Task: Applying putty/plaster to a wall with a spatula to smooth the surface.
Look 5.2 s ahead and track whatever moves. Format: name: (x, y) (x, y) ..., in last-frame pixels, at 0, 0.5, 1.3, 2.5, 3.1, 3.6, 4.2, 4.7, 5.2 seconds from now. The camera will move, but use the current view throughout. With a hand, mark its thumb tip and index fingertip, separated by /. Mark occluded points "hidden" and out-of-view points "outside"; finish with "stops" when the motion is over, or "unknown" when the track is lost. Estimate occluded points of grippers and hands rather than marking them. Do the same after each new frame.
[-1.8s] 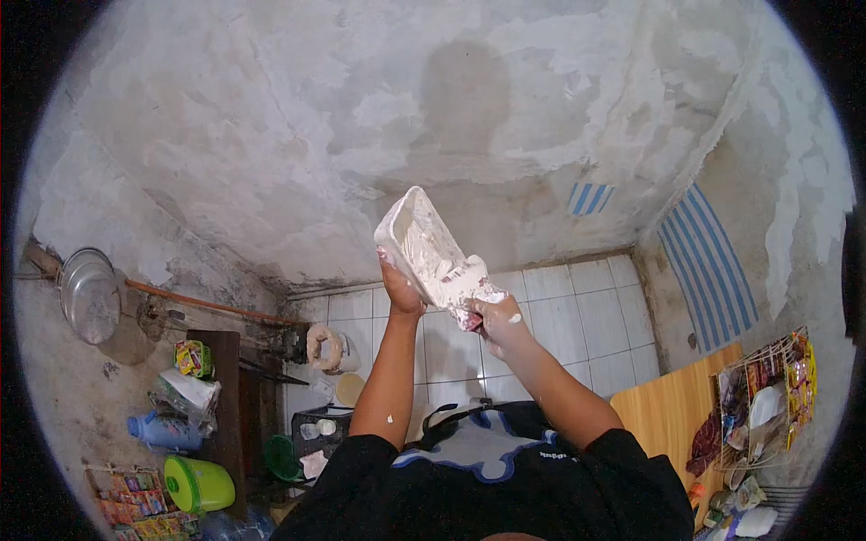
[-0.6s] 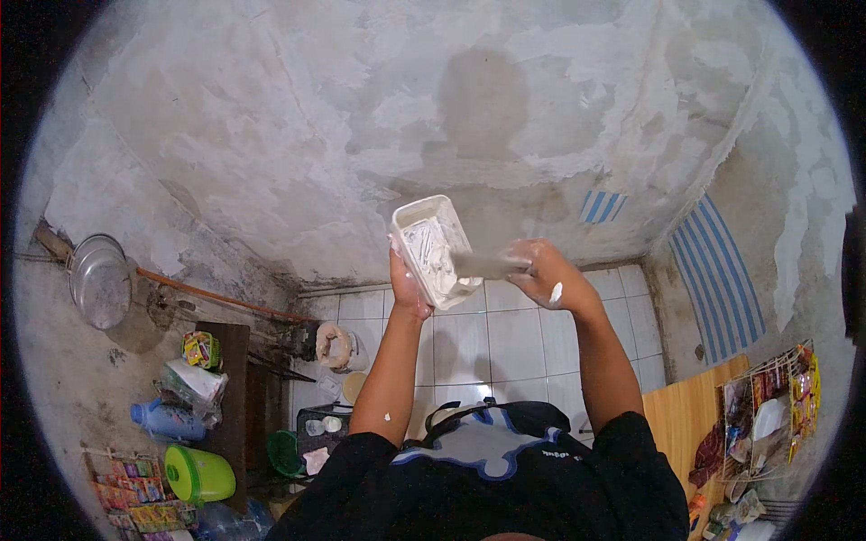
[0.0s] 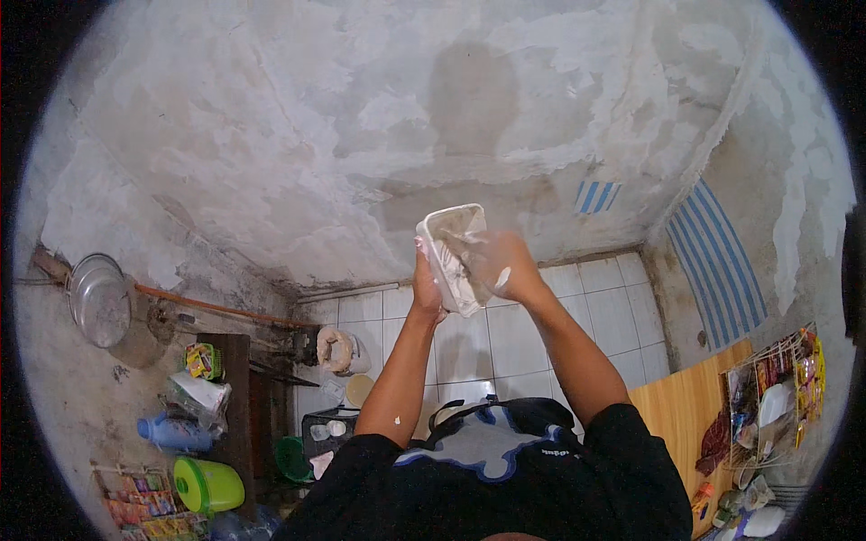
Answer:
white plastic putty tub: (453, 257) (439, 247) (429, 238) (409, 242) (410, 243) (401, 241) (433, 244) (435, 238) (431, 231)
wide putty spatula: (470, 252) (469, 250) (479, 267) (443, 272) (500, 233) (491, 267) (484, 259) (488, 270) (473, 280)
left hand: (418, 240)/(456, 227) (393, 230)/(434, 214) (388, 239)/(421, 214) (368, 250)/(395, 220) (367, 243)/(397, 216) (354, 250)/(379, 216) (387, 233)/(425, 212) (391, 238)/(419, 214) (394, 242)/(405, 215)
right hand: (466, 258)/(470, 243) (473, 262)/(472, 246) (487, 276)/(488, 279) (478, 278)/(467, 266) (520, 254)/(519, 249) (502, 281)/(498, 264) (496, 272)/(496, 262) (495, 286)/(494, 288) (480, 290)/(475, 279)

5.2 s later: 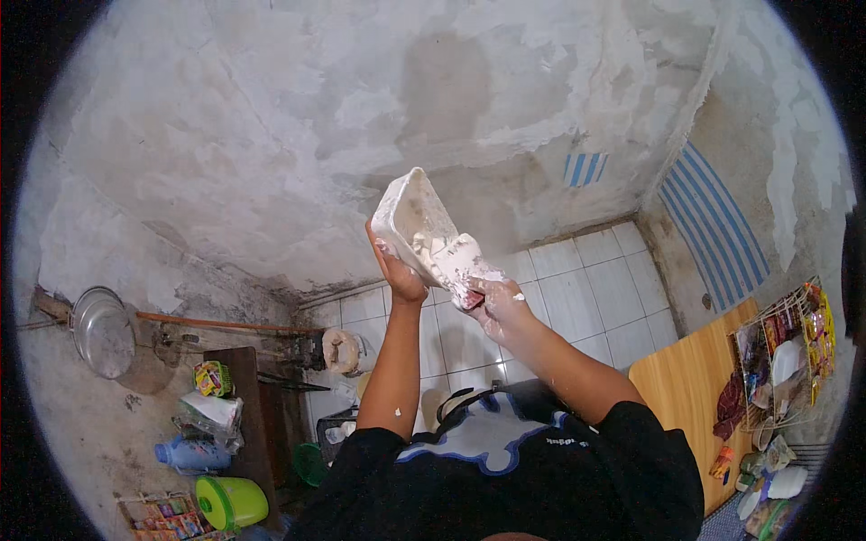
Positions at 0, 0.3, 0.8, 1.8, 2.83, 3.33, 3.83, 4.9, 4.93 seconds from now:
white plastic putty tub: (413, 225) (411, 240) (409, 247) (351, 268) (340, 287) (348, 272) (332, 259) (353, 274) (361, 277)
wide putty spatula: (461, 269) (459, 249) (448, 284) (412, 257) (416, 272) (431, 247) (375, 207) (445, 218) (454, 220)
left hand: (377, 240)/(386, 212) (368, 256)/(389, 221) (364, 248)/(390, 223) (310, 267)/(338, 246) (314, 276)/(336, 273) (328, 258)/(345, 260) (316, 244)/(335, 246) (337, 258)/(354, 261) (334, 260)/(352, 262)
right hand: (469, 278)/(463, 268) (471, 256)/(463, 248) (481, 280)/(464, 270) (423, 252)/(421, 248) (421, 273)/(417, 273) (429, 247)/(429, 247) (367, 212)/(372, 216) (430, 219)/(431, 225) (421, 219)/(422, 225)

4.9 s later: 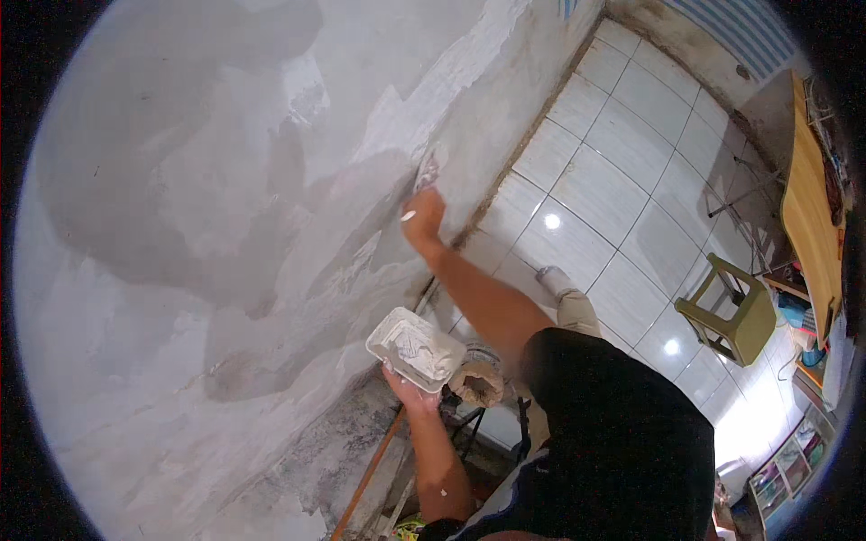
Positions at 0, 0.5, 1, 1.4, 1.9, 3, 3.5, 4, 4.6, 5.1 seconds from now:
white plastic putty tub: (415, 349) (410, 357) (404, 365) (402, 364) (403, 358) (381, 391) (394, 388) (372, 416) (412, 333) (400, 348)
wide putty spatula: (428, 172) (409, 243) (375, 229) (391, 230) (456, 178) (342, 294) (413, 202) (389, 259) (474, 157) (461, 196)
right hand: (393, 210)/(399, 214) (412, 255)/(414, 240) (373, 228)/(379, 223) (390, 231)/(392, 231) (458, 178)/(458, 172) (344, 315)/(339, 302) (401, 220)/(409, 207) (391, 261)/(389, 262) (459, 181)/(458, 183) (451, 200)/(451, 193)

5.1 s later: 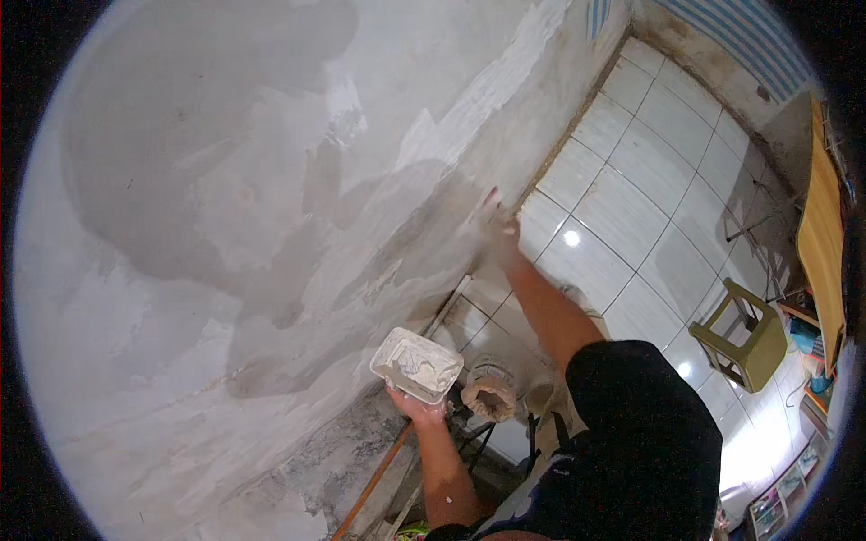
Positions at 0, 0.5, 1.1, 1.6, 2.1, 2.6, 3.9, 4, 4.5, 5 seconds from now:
white plastic putty tub: (417, 365) (415, 376) (410, 394) (410, 394) (423, 377) (419, 381) (408, 400) stops
wide putty spatula: (489, 212) (422, 242) (434, 259) (391, 298) (439, 221) (478, 210) (455, 205) (443, 199) (461, 241) (405, 253)
left hand: (386, 378)/(400, 352) (383, 394)/(395, 366) (381, 410)/(391, 384) (383, 407)/(393, 381) (387, 400)/(398, 374) (391, 393)/(402, 367) (383, 414)/(392, 390) (384, 413)/(393, 389) (382, 404)/(390, 379) (381, 411)/(389, 388)
right hand: (478, 216)/(478, 208) (428, 255)/(430, 247) (426, 281)/(431, 264) (408, 316)/(404, 300) (417, 261)/(426, 240) (480, 214)/(475, 208) (448, 211)/(450, 208) (438, 214)/(439, 210) (461, 256)/(462, 249) (405, 262)/(404, 249)

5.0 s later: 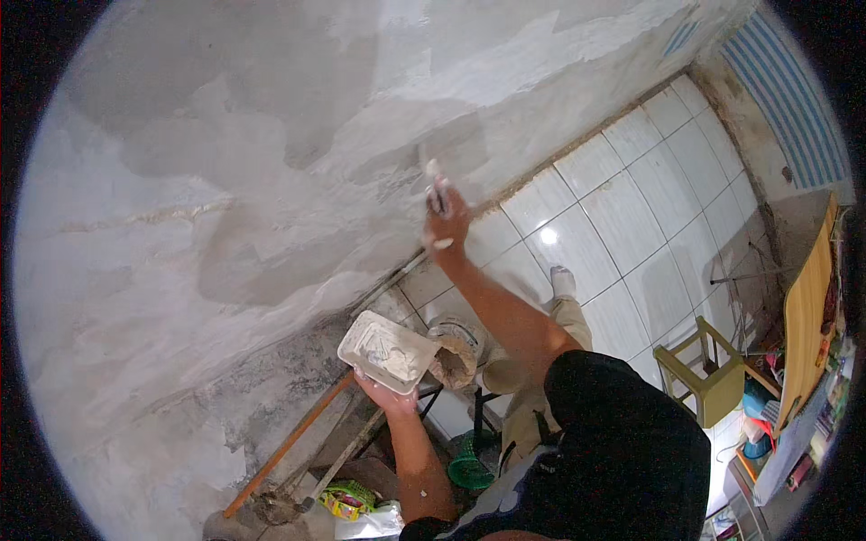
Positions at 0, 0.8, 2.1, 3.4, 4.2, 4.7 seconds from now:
white plastic putty tub: (388, 352) (377, 351) (311, 384) (105, 265) (46, 287) (305, 300)
wide putty spatula: (436, 185) (457, 167) (467, 100) hidden hidden (281, 270)
left hand: (355, 364)/(368, 337) (344, 365)/(355, 336) (287, 422)/(285, 383) (63, 318)/(74, 211) unknown
right hand: (432, 195)/(436, 181) (454, 180)/(461, 161) (480, 86)/(467, 79) unknown

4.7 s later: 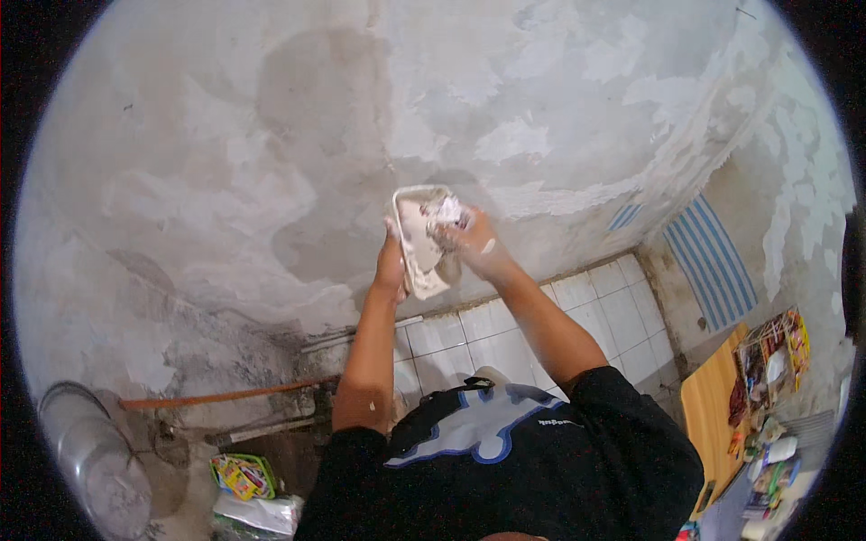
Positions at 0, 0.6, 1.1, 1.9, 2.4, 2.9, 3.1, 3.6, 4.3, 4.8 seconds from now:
white plastic putty tub: (425, 242) (415, 265) (386, 268) (361, 276) (364, 267) (358, 277) (354, 273) (351, 279) (347, 275) (345, 269)
wide putty spatula: (437, 223) (468, 228) (477, 187) (430, 186) (472, 170) (482, 155) (463, 141) (393, 173) (426, 145) (448, 167)
left hand: (386, 218)/(420, 209) (373, 251)/(408, 239) (344, 263)/(374, 246) (322, 278)/(342, 254) (325, 269)/(347, 245) (317, 281)/(339, 255) (313, 280)/(334, 252) (309, 287)/(327, 258) (307, 282)/(323, 256) (307, 278)/(325, 250)
right hand: (439, 227)/(434, 218) (483, 225)/(471, 217) (476, 194)/(478, 185) (425, 205)/(428, 201) (464, 190)/(475, 177) (475, 172)/(481, 156) (459, 156)/(463, 139) (395, 192)/(395, 175) (416, 169)/(421, 154) (438, 186)/(449, 170)

